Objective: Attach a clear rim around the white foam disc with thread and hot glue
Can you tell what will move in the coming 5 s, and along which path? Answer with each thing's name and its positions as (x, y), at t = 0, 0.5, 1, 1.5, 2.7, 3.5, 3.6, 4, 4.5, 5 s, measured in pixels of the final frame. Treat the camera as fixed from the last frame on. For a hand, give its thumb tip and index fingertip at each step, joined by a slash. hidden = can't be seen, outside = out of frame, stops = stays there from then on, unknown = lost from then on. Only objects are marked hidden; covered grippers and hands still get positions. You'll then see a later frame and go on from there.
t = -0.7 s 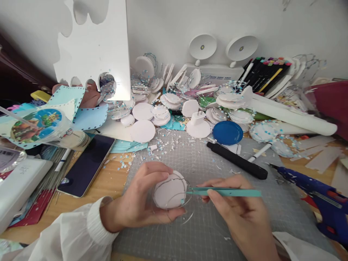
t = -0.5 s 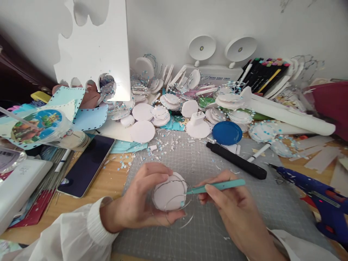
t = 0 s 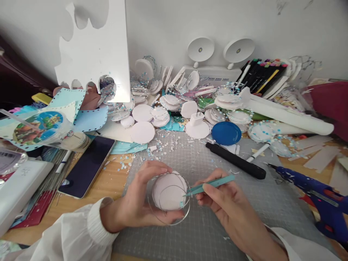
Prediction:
white foam disc with clear rim: (169, 192) (170, 182) (179, 204) stops
teal tweezers: (211, 185) (222, 171) (225, 161) (181, 154) (183, 153) (203, 185) (203, 186) (205, 188) (212, 190) (214, 193)
left hand: (182, 214)/(170, 171) (175, 198)/(167, 159) (172, 230)/(195, 190) (134, 156)/(130, 175) (143, 159)/(139, 178) (176, 197)/(179, 191) (175, 195)/(179, 192) (175, 197)/(179, 192) (175, 194)/(177, 192) (176, 195)/(174, 194)
right hand: (204, 185)/(208, 188) (215, 169)/(218, 173) (211, 161)/(217, 162) (170, 155)/(172, 156) (174, 153)/(180, 158) (204, 182)/(212, 188) (202, 182)/(211, 188) (205, 187)/(213, 191) (210, 189)/(219, 190) (206, 198)/(218, 196)

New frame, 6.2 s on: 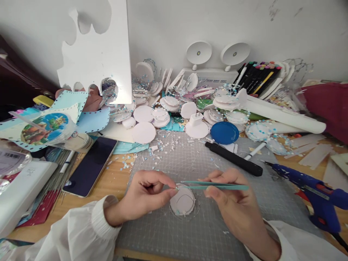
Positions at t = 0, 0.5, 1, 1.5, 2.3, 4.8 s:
teal tweezers: (213, 186) (213, 188) (211, 188) (203, 186) (199, 253) (163, 214)
blue hot glue gun: (311, 189) (311, 189) (311, 189) (311, 189) (311, 189) (305, 159)
left hand: (175, 190)/(176, 191) (176, 192)/(176, 194) (175, 194)/(177, 195) (177, 199)/(179, 200) outside (174, 193)/(160, 205)
right hand: (209, 186)/(218, 184) (204, 188)/(214, 188) (204, 190)/(212, 189) (202, 183)/(210, 189) outside (278, 171)/(308, 176)

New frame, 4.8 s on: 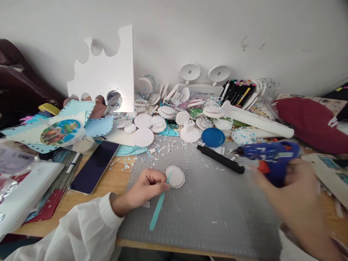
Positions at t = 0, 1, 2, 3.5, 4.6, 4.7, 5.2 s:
white foam disc with clear rim: (175, 176) (175, 176) (175, 176) (175, 176) (175, 176) (176, 177) (174, 183)
teal tweezers: (160, 203) (162, 211) (158, 211) (155, 229) (231, 165) (230, 163) (212, 177)
blue hot glue gun: (270, 156) (227, 179) (220, 177) (281, 179) stops
left hand: (170, 185)/(158, 197) (172, 196)/(154, 201) (170, 195)/(152, 201) (165, 200)/(153, 219) (183, 202)/(188, 161) (176, 203)/(188, 165) (179, 202)/(176, 154)
right hand: (249, 164)/(269, 166) (208, 177)/(213, 170) (204, 179)/(210, 171) (276, 187)/(301, 199) (218, 162)/(226, 164) (221, 160)/(228, 163) (206, 175)/(209, 177)

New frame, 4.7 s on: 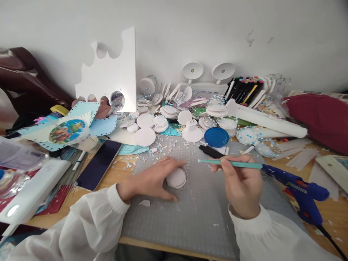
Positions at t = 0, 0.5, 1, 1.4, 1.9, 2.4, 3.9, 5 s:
white foam disc with clear rim: (176, 178) (173, 183) (173, 187) (172, 187) (168, 181) (166, 176) (177, 191) (174, 191)
teal tweezers: (231, 164) (211, 178) (206, 181) (204, 181) (210, 176) (203, 177) (210, 161) (195, 174)
left hand: (176, 203)/(188, 165) (178, 203)/(175, 154) (176, 208)/(175, 155) (176, 212)/(174, 157) (175, 197)/(170, 156) (176, 188)/(169, 156) (175, 212)/(185, 169) (173, 174)/(169, 176)
right hand: (222, 161)/(229, 164) (205, 176)/(208, 178) (200, 181)/(201, 182) (197, 182)/(200, 182) (205, 178)/(207, 176) (195, 179)/(199, 177) (211, 161)/(212, 160) (192, 179)/(194, 175)

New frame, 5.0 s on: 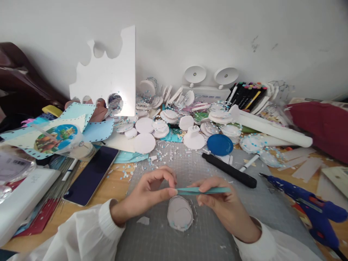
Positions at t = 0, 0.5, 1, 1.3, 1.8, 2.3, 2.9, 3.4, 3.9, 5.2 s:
white foam disc with clear rim: (180, 213) (180, 213) (180, 213) (165, 206) (212, 227) (190, 197) (195, 208) (183, 199) (199, 181) (194, 196)
teal tweezers: (202, 191) (218, 183) (197, 209) (195, 208) (237, 196) (207, 177) (205, 181) (228, 173) (222, 173) (218, 191)
small white paper scrap: (144, 220) (144, 220) (144, 220) (144, 220) (176, 246) (174, 243) (174, 245) (187, 260) (190, 240) outside
left hand: (178, 191)/(173, 193) (173, 197)/(168, 197) (164, 168)/(163, 178) (167, 168)/(167, 177) (120, 130)/(117, 144) (186, 234)/(192, 178) (186, 215)/(190, 190) (169, 199)/(175, 197) (176, 197)/(179, 183) outside
right hand: (199, 196)/(201, 192) (216, 185)/(216, 183) (201, 208)/(196, 206) (198, 207)/(194, 205) (235, 180)/(231, 187) (216, 172)/(213, 171) (214, 177)/(213, 176) (236, 166)/(233, 166) (210, 183)/(210, 186) (205, 195)/(205, 195)

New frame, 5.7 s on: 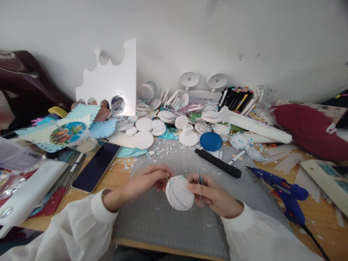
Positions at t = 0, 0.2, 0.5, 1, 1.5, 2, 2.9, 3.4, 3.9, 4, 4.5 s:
white foam disc with clear rim: (179, 193) (183, 177) (193, 161) (193, 159) (174, 179) (171, 186) (167, 182) (167, 182) (167, 182) (167, 182) (173, 189)
teal tweezers: (200, 181) (205, 176) (209, 159) (208, 160) (200, 174) (211, 176) (195, 183) (193, 178) (193, 182) (192, 183) (210, 170)
small white paper scrap: (172, 208) (177, 198) (172, 201) (162, 207) (162, 207) (162, 207) (162, 207) (160, 195) (157, 183) hidden hidden
left hand: (172, 176)/(174, 182) (184, 190)/(187, 190) (178, 202)/(170, 219) unknown
right hand: (187, 186)/(191, 190) (191, 177)/(190, 182) (200, 164)/(200, 172) (198, 163)/(198, 171) (189, 173)/(195, 184) (203, 159)/(205, 169) (183, 173)/(182, 185) (176, 180)/(181, 188) (175, 185)/(179, 191) (175, 190)/(178, 195) (199, 161)/(193, 174)

